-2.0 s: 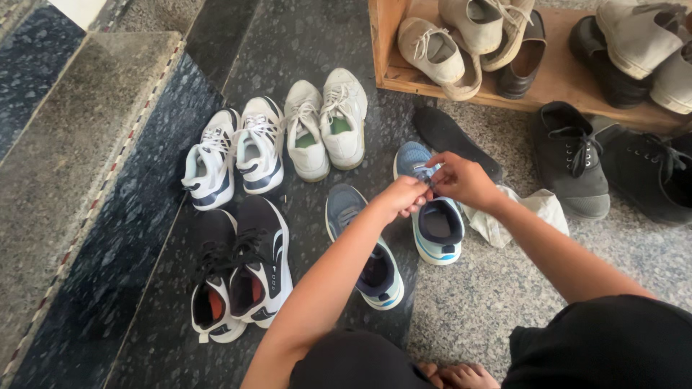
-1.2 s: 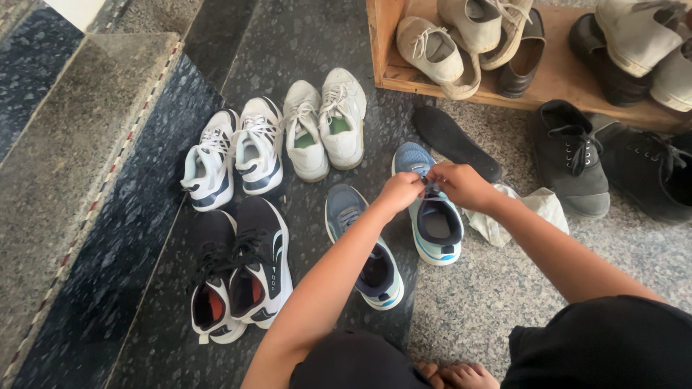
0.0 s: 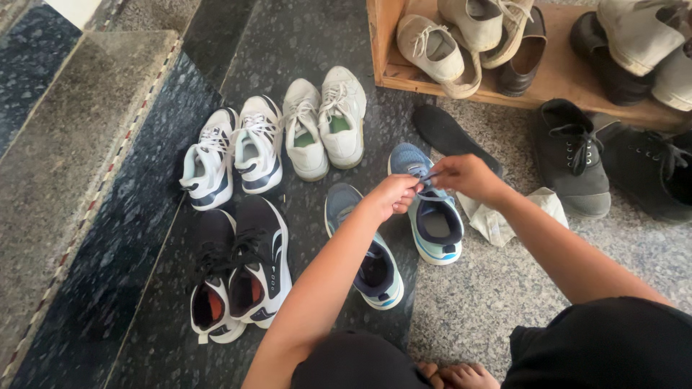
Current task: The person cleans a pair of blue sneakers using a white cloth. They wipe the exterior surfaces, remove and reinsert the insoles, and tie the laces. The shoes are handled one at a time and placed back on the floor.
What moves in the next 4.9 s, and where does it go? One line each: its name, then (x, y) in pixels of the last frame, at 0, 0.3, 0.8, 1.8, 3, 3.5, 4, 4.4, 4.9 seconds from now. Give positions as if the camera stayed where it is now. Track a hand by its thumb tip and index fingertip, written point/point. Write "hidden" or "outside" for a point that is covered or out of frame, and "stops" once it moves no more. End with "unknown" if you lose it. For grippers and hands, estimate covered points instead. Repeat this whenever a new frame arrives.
left hand: (418, 179)/(417, 190) (419, 181)/(419, 191) (422, 182)/(421, 190) (401, 192)/(400, 190) (429, 185)/(429, 179) (421, 186)/(414, 168) (410, 202)/(406, 208) (404, 189)/(404, 200) (405, 190)/(399, 194)
right hand: (436, 185)/(433, 176) (446, 167)/(440, 154) (429, 178)/(429, 174) (468, 181)/(463, 175) (453, 162)/(451, 160) (462, 177)/(458, 165) (438, 186)/(432, 181) (450, 188)/(446, 179) (460, 183)/(457, 176)

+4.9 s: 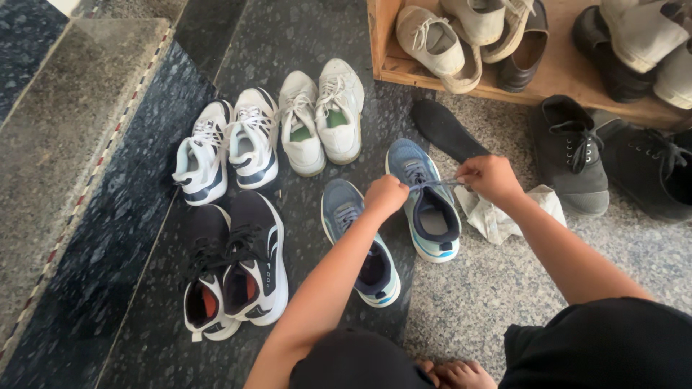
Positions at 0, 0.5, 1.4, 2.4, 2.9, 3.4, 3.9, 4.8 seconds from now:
blue sneaker (right foot): (424, 200) (427, 200) (426, 200) (432, 187) (423, 184) (429, 194) stops
white cloth: (506, 213) (506, 213) (506, 213) (506, 213) (500, 193) (425, 132) (437, 110) (453, 159)
left hand: (405, 186)/(399, 190) (405, 185)/(399, 188) (423, 186)/(425, 182) (380, 238)/(363, 195) (430, 206)/(431, 169) (441, 192)/(450, 190) (439, 193)/(448, 191) (434, 192)/(447, 191)
right hand: (461, 180)/(458, 173) (468, 183)/(465, 176) (463, 185)/(455, 178) (454, 199)/(454, 176) (496, 220)/(486, 187) (423, 160)/(421, 144) (431, 140)/(422, 131) (459, 191)/(452, 174)

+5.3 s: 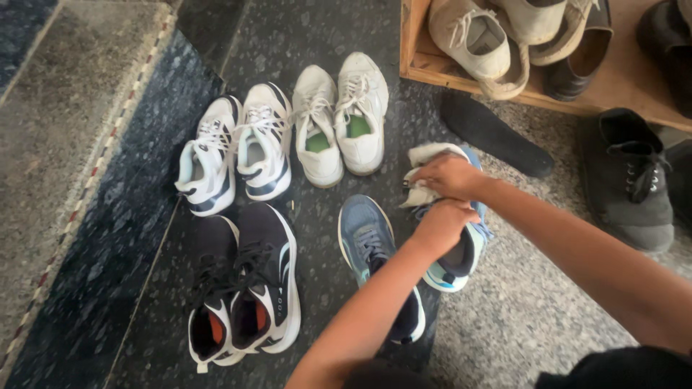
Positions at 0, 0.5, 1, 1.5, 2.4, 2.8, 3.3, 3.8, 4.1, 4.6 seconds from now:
blue sneaker (right foot): (453, 218) (454, 221) (447, 220) (449, 221) (462, 201) (491, 218) (464, 224) (487, 194) (489, 223) (480, 187)
white cloth: (432, 171) (491, 179) (488, 238) (530, 242) (628, 282) outside (547, 193) (564, 238) (607, 189) (553, 227)
left hand: (464, 223)/(478, 223) (461, 220)/(473, 220) (454, 218)/(468, 215) (474, 271)/(463, 263) (469, 183)/(479, 175) (469, 129)/(490, 122) (443, 155)/(455, 153) (458, 163)/(468, 159) (465, 166)/(478, 159) (449, 162)/(461, 159)
right hand: (428, 184)/(413, 178) (478, 203)/(477, 172) (483, 244)/(475, 236) (526, 232)/(533, 211) (506, 255)/(504, 221) (517, 185)/(504, 154) (481, 228)/(482, 198) (490, 252)/(498, 227) (495, 180)/(489, 150) (487, 245)/(505, 213)

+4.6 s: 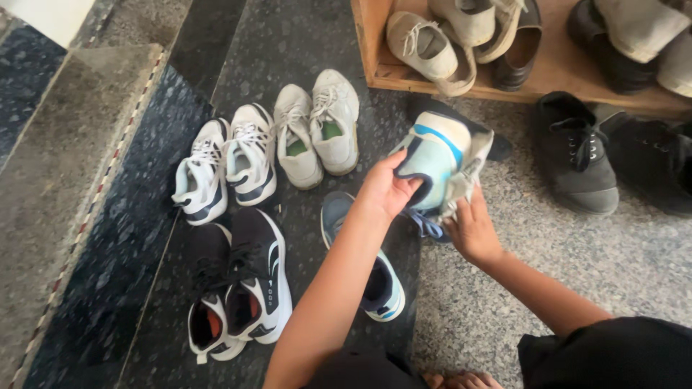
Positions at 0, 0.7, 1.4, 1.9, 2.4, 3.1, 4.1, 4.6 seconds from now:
blue sneaker (right foot): (432, 168) (439, 149) (459, 203) (454, 204) (431, 189) (399, 127) stops
blue sneaker (left foot): (362, 257) (362, 257) (362, 257) (362, 257) (362, 257) (357, 263) (411, 218) (365, 214)
white cloth: (467, 178) (474, 205) (491, 147) (463, 139) (462, 203) (447, 227) (494, 201) (493, 191)
dark insole: (470, 132) (470, 132) (470, 132) (470, 132) (470, 132) (470, 132) (470, 132) (456, 128)
left hand: (404, 150)/(415, 145) (416, 152)/(425, 140) (445, 238)/(443, 239) (442, 241)/(442, 241) (440, 238)/(439, 234) (363, 247)/(343, 211) (407, 236)/(405, 197) (354, 202)/(356, 200)
right hand: (445, 218)/(454, 186) (502, 228)/(497, 224) (475, 153)/(474, 149) (459, 161)/(449, 153) (470, 222)/(467, 212) (423, 241)/(425, 211) (478, 195)/(474, 179) (475, 150)/(487, 130)

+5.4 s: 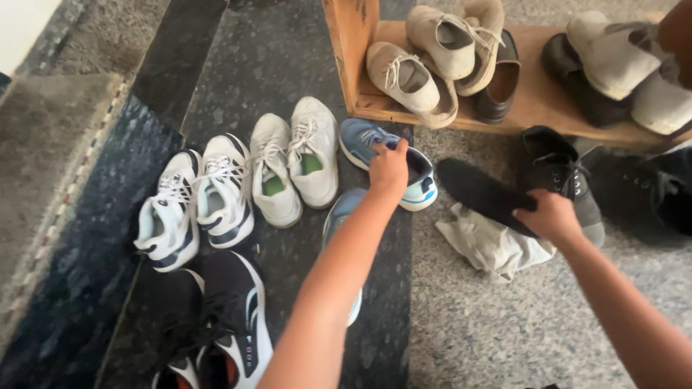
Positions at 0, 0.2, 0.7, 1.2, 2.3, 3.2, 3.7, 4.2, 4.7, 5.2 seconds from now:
blue sneaker (right foot): (388, 162) (395, 176) (407, 216) (407, 216) (412, 217) (417, 222) (415, 222) (422, 231) (420, 225) (416, 226)
dark insole: (489, 196) (529, 163) (492, 267) outside (517, 345) (500, 349) (487, 324) (492, 303) (476, 295) (468, 345)
left hand: (397, 153)/(402, 140) (400, 165)/(404, 158) (447, 193)/(440, 183) (447, 227)/(443, 216) (418, 206)/(419, 205) (423, 210)/(426, 211) (422, 213)/(426, 214) (439, 224)/(441, 225) (435, 222)/(433, 224) (428, 221)/(428, 220)
right hand: (518, 211)/(531, 190) (551, 187)/(537, 172) (501, 252)/(482, 228) (456, 259)/(498, 188) (468, 250)/(491, 229) (465, 263)/(493, 244) (456, 263)/(462, 231) (463, 247)/(467, 241) (461, 239)/(456, 231) (463, 295)/(448, 267)

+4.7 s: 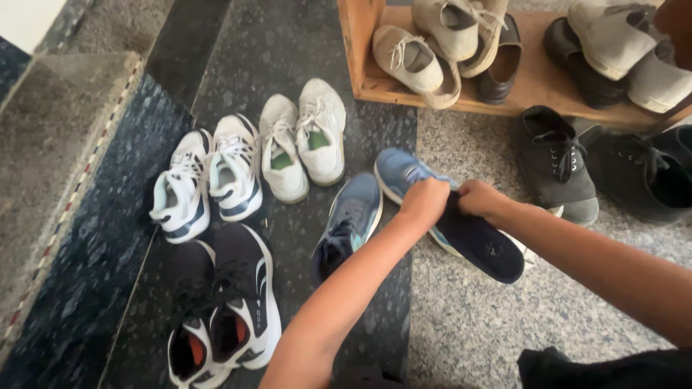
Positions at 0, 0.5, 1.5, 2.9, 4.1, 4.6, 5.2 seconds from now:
dark insole: (479, 240) (477, 221) (490, 229) (484, 223) (477, 213) (466, 218) (462, 213)
right hand: (463, 211)/(457, 205) (465, 257)/(451, 232) (442, 210)/(449, 206) (467, 215)/(471, 201) (468, 212)/(495, 190) (462, 211)/(477, 209) (448, 204)/(472, 194)

